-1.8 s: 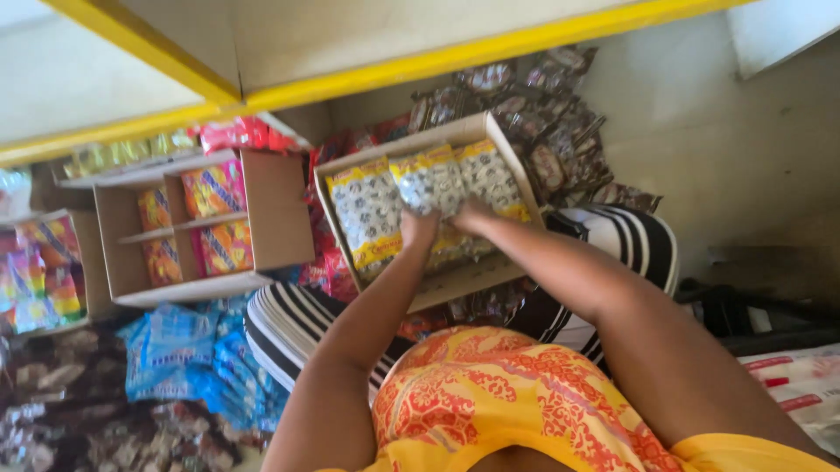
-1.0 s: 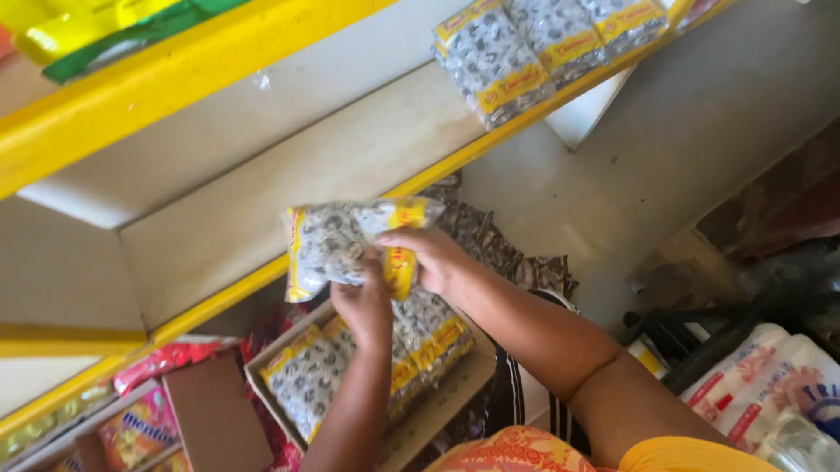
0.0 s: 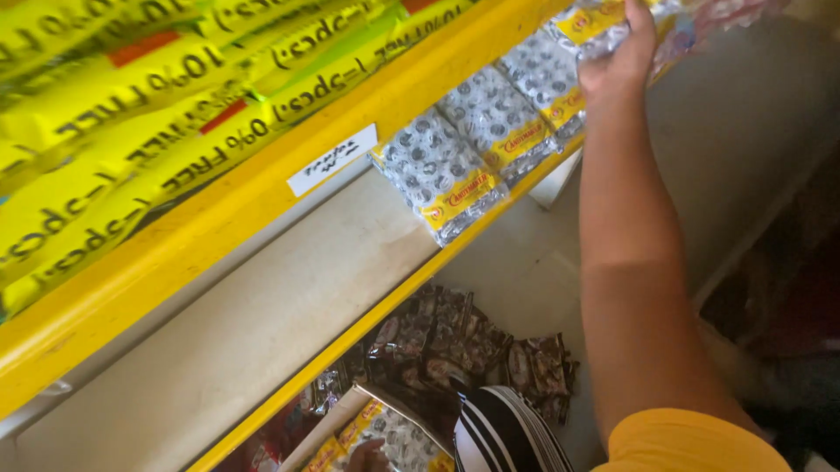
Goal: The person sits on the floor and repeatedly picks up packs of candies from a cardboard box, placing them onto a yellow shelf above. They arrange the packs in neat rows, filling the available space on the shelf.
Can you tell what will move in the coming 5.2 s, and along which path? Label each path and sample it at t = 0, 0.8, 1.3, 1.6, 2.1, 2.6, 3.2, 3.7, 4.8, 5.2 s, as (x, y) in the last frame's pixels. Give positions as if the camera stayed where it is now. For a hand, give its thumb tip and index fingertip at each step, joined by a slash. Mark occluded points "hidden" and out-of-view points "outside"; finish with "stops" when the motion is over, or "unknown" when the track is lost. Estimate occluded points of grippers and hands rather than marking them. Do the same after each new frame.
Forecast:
yellow-edged candy pack: (601, 18) (569, 54) hidden hidden hidden hidden hidden hidden (538, 76) (538, 76)
yellow-edged candy pack: (407, 443) (407, 443) (407, 443) (407, 443) (386, 374) (372, 435) outside outside outside (244, 403)
left hand: (383, 443)/(379, 432) (375, 453)/(372, 439) (381, 439)/(364, 419) (370, 434)/(346, 409) (367, 445)/(362, 422) (344, 429)/(377, 416) (304, 462)/(317, 425) outside/(284, 449) outside/(162, 462) (193, 417)/(203, 373)
right hand: (633, 3)/(621, 5) (576, 86)/(614, 78) (432, 226)/(435, 225) (370, 387)/(375, 382) (407, 390)/(409, 380) (360, 431)/(368, 432) outside (304, 462)/(305, 435) (327, 439)/(298, 396) (321, 423)/(302, 383)

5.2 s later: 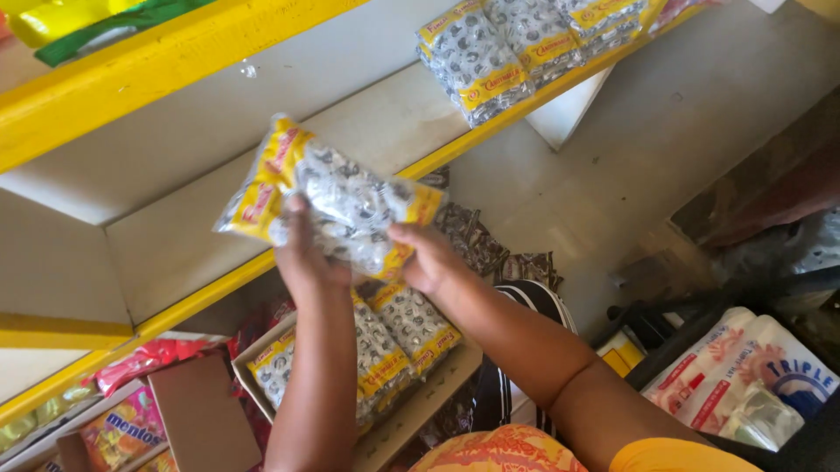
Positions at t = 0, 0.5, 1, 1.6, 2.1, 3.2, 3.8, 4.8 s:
yellow-edged candy pack: (335, 205) (537, 73) outside (537, 8) outside stops
yellow-edged candy pack: (373, 351) (373, 351) (373, 351) (373, 351) (373, 351) (341, 311) (338, 310) (407, 144)
left hand: (299, 200)/(298, 180) (399, 248)/(407, 251) (388, 308)/(395, 308) (384, 312)/(391, 315) (386, 318)/(390, 314) (354, 332)/(342, 320) (332, 319)/(329, 320) (406, 174)/(383, 159)
right hand: (395, 231)/(371, 213) (563, 101)/(555, 77) outside/(552, 0) (566, 49)/(568, 57) (581, 38)/(588, 41) (367, 325)/(373, 319) (358, 316)/(348, 298) (425, 150)/(412, 131)

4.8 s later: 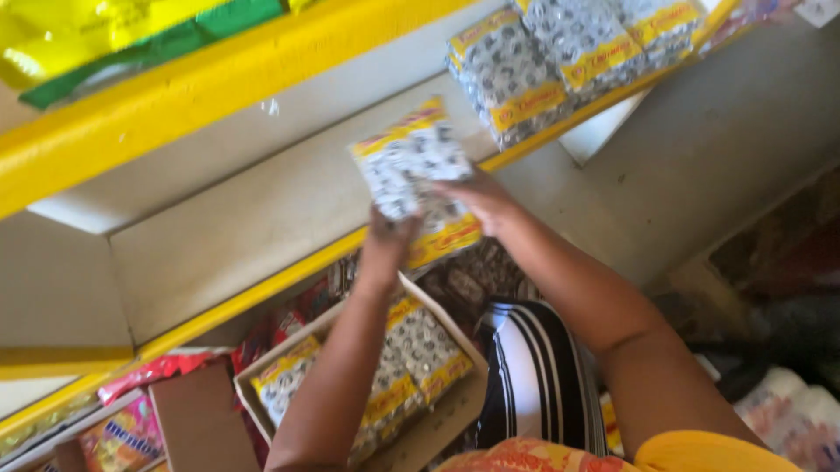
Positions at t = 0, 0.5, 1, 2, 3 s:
yellow-edged candy pack: (417, 181) (516, 49) (516, 69) (480, 70) (480, 70)
yellow-edged candy pack: (286, 383) (286, 383) (286, 383) (286, 383) (291, 356)
left hand: (415, 211)/(391, 191) (519, 111)/(502, 86) (541, 135)/(523, 111) (280, 351)/(277, 341) (307, 363)/(266, 371)
right hand: (437, 187)/(423, 162) (531, 21)/(534, 31) (524, 27)/(538, 1) (497, 82)/(517, 41) (354, 358)/(360, 345)

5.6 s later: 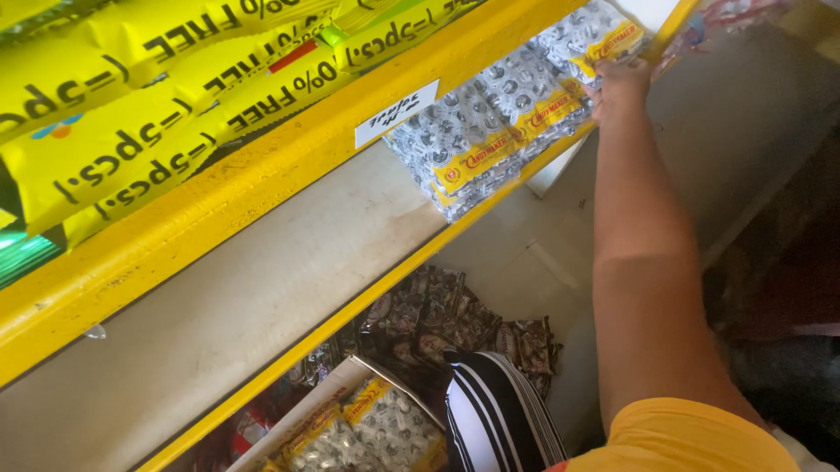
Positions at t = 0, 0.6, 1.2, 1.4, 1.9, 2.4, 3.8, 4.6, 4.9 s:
yellow-edged candy pack: (593, 37) (617, 33) stops
yellow-edged candy pack: (322, 446) (322, 446) (322, 446) (322, 446) (297, 459) outside (554, 83) (549, 79) (545, 75)
right hand: (598, 64)/(624, 60) (611, 102)/(624, 94) (338, 392)/(341, 377) (352, 415)/(362, 395) (346, 429)/(354, 416) outside/(306, 449) (551, 49)/(561, 29) (504, 59)/(519, 23) (500, 68)/(514, 34)

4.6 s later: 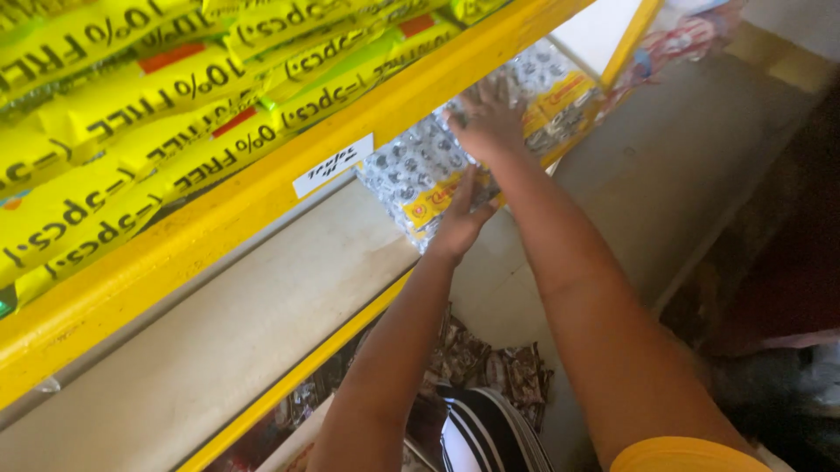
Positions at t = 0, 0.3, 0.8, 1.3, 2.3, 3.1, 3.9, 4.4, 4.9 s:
yellow-edged candy pack: (483, 128) (481, 122) (440, 134) stops
yellow-edged candy pack: outside outside outside outside outside outside (537, 159) (535, 72) hidden
left hand: (498, 203)/(473, 164) (489, 216)/(472, 182) (388, 416)/(392, 399) outside outside outside outside outside outside
right hand: (445, 110)/(458, 76) (445, 117)/(456, 85) (412, 171)/(422, 151) outside/(308, 470) outside outside (569, 179)/(555, 137) (539, 62)/(553, 69) (505, 129)/(505, 122)

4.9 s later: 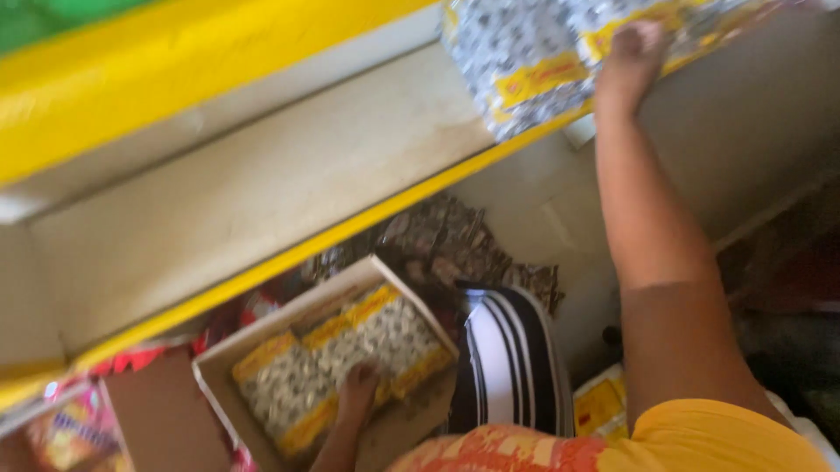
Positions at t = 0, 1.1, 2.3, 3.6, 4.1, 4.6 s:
yellow-edged candy pack: (399, 336) (371, 310) (308, 367) (409, 118) (565, 18) (556, 20)
left hand: (376, 371)/(371, 363) (363, 339)/(365, 330) (303, 385)/(300, 352) (387, 117)/(350, 103) outside (496, 2)/outside
right hand: (631, 33)/(635, 25) (378, 311)/(389, 278) (317, 324)/(291, 306) (466, 141)/(466, 128) (596, 30)/(601, 9) (567, 11)/outside

